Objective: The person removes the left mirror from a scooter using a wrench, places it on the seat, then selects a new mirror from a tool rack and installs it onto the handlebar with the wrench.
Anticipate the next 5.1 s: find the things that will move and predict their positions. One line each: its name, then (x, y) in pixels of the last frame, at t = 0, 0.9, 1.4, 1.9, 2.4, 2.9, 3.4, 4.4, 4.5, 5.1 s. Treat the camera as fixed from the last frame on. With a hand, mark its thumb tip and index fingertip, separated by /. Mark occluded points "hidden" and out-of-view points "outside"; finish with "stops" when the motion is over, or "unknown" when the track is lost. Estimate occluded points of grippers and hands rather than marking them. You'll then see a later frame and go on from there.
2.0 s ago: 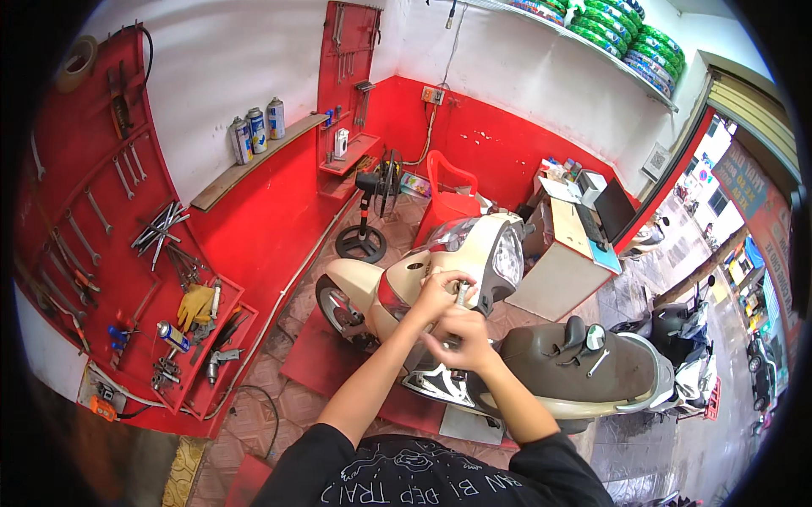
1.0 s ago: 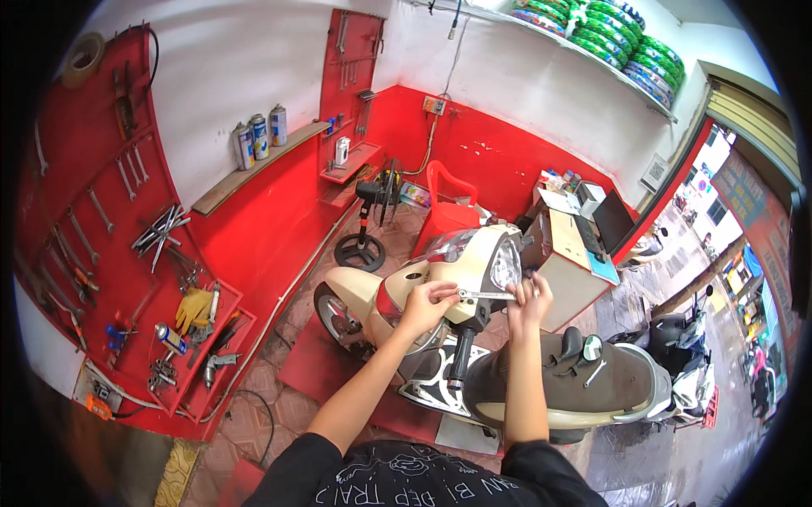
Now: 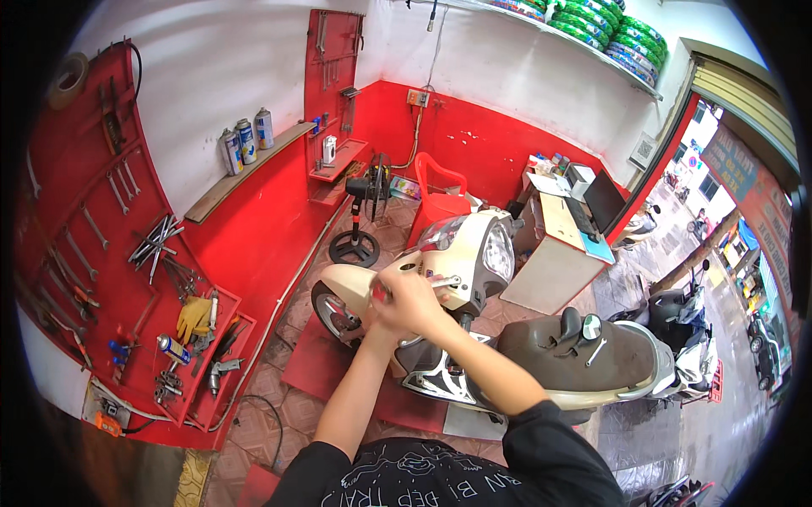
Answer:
long silver ring wrench: (434, 284) (461, 257) (440, 283) (486, 277) (483, 284) (479, 293) (466, 256) (482, 259) (470, 256) (460, 253)
left hand: (400, 274)/(430, 271) (406, 267)/(446, 282) (400, 270)/(438, 271) (409, 265)/(446, 280) (409, 261)/(448, 277) (414, 259)/(453, 278) (415, 258)/(457, 278) (415, 257)/(457, 276) (415, 258)/(457, 278) (447, 274)/(456, 277)
right hand: (377, 305)/(380, 285) (455, 221)/(475, 203) (380, 293)/(392, 278) (530, 247)/(525, 253) (383, 258)/(392, 236) (501, 299)/(502, 313) (454, 219)/(472, 213) (498, 214)/(504, 215) (463, 202)/(472, 197) (435, 194)/(447, 195)

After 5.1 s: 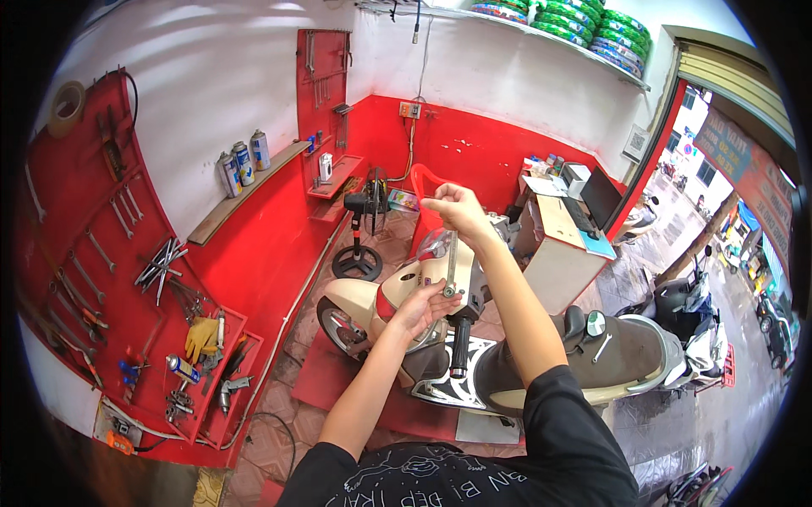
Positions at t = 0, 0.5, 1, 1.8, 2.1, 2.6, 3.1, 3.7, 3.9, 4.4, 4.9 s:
long silver ring wrench: (452, 260) (510, 385) (532, 436) hidden hidden (550, 397) (438, 428) (326, 370) (344, 333) (347, 252) (400, 231)
small metal mirror adapter bolt: (449, 290) (498, 348) (546, 405) (578, 359) (585, 348) stops
left hand: (442, 282)/(451, 284) (465, 353)/(473, 344) (542, 409)/(550, 393) (563, 386)/(560, 384) (569, 385)/(566, 383) (549, 409)/(546, 392) (423, 425)/(423, 423) (323, 355)/(330, 356) (341, 318)/(348, 318) (344, 239)/(349, 240) (398, 216)/(409, 215)
right hand: (424, 205)/(435, 204) (529, 343)/(532, 345) (549, 403)/(545, 401) (575, 351)/(582, 361) (588, 349)/(590, 355) (579, 366)/(577, 372) (452, 425)/(447, 432) (327, 393)/(328, 405) (339, 353)/(335, 359) (351, 264)/(355, 261) (400, 240)/(406, 240)

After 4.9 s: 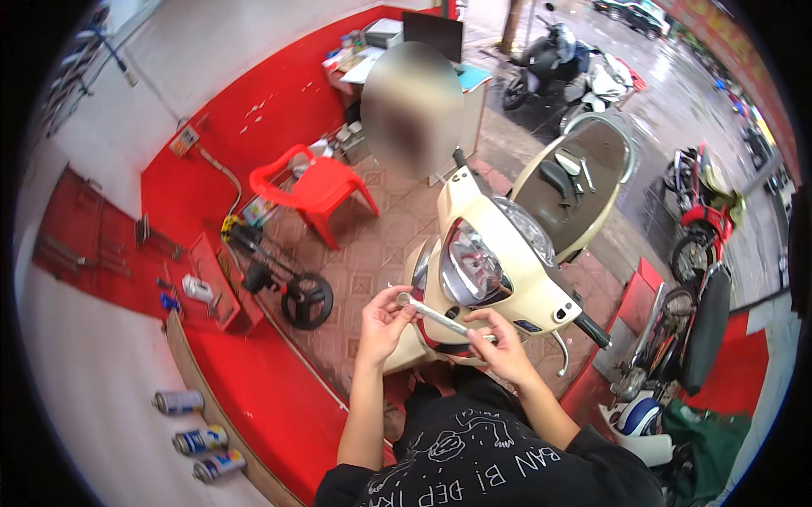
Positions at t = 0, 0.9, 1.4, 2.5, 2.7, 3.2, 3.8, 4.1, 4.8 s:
long silver ring wrench: (443, 319) (473, 187) (472, 194) (473, 189) (476, 190) (475, 179) (453, 171) (457, 177) (471, 197)
left hand: (412, 306)/(410, 287) (450, 183)/(447, 173) (451, 185)/(451, 176) (462, 187)/(457, 178) (462, 188)/(458, 179) (461, 187)/(456, 181) (459, 184)/(451, 178) (456, 185)/(449, 180) (457, 191)/(465, 180)
right hand: (469, 334)/(465, 322) (490, 187)/(486, 188) (489, 196)/(485, 198) (484, 186)/(501, 200) (485, 185)/(501, 199) (489, 165)/(505, 172) (442, 156)/(446, 153) (406, 168)/(395, 146) (477, 226)/(476, 221)

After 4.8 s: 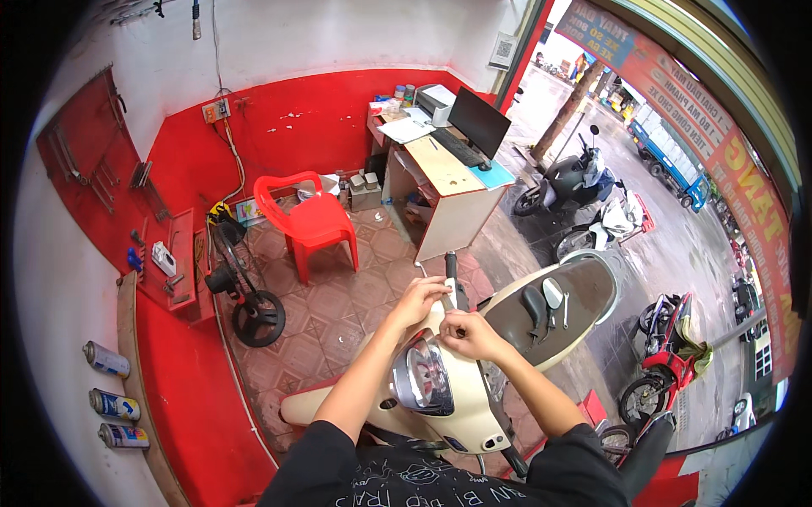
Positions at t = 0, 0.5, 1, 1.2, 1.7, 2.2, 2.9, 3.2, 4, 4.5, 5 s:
long silver ring wrench: (448, 307) (475, 289) (462, 275) (476, 281) (477, 289) (530, 297) (488, 331) (482, 333) (477, 333) stops
left hand: (437, 294)/(448, 287) (450, 289)/(451, 285) (446, 280)/(447, 273) (452, 287)/(458, 274) (441, 288)/(446, 279) (443, 289)/(447, 281) (442, 289)/(443, 281) (439, 288)/(443, 277) (442, 287)/(443, 274) (433, 283)/(442, 276) (441, 286)/(440, 280)
right hand: (443, 339)/(444, 334) (493, 281)/(504, 270) (479, 268)/(481, 262) (496, 280)/(499, 282) (500, 289)/(502, 292) (543, 301)/(543, 299) (524, 335)/(514, 345) (525, 332)/(509, 344) (520, 331)/(506, 345) (519, 330)/(504, 345) (515, 329)/(498, 337)

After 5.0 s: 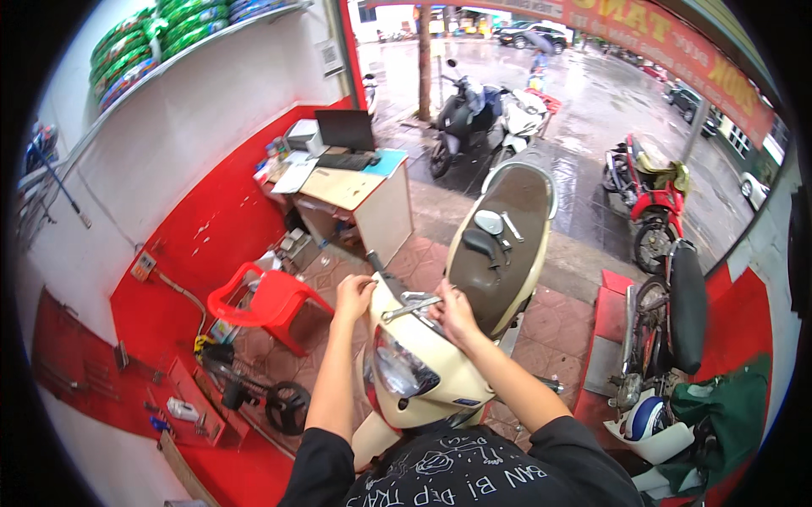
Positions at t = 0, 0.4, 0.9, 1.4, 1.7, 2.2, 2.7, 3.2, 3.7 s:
long silver ring wrench: (414, 307) (412, 307) (415, 308) (411, 309) (413, 309) (411, 310) (409, 290) (397, 276) (398, 272)
right hand: (444, 279)/(436, 296) (442, 280)/(437, 298) (445, 279)/(443, 298) (444, 279)/(440, 297) (445, 280)/(441, 297) (442, 280)/(438, 299) (444, 269)/(439, 285) (423, 257)/(419, 270) (421, 249)/(418, 259)

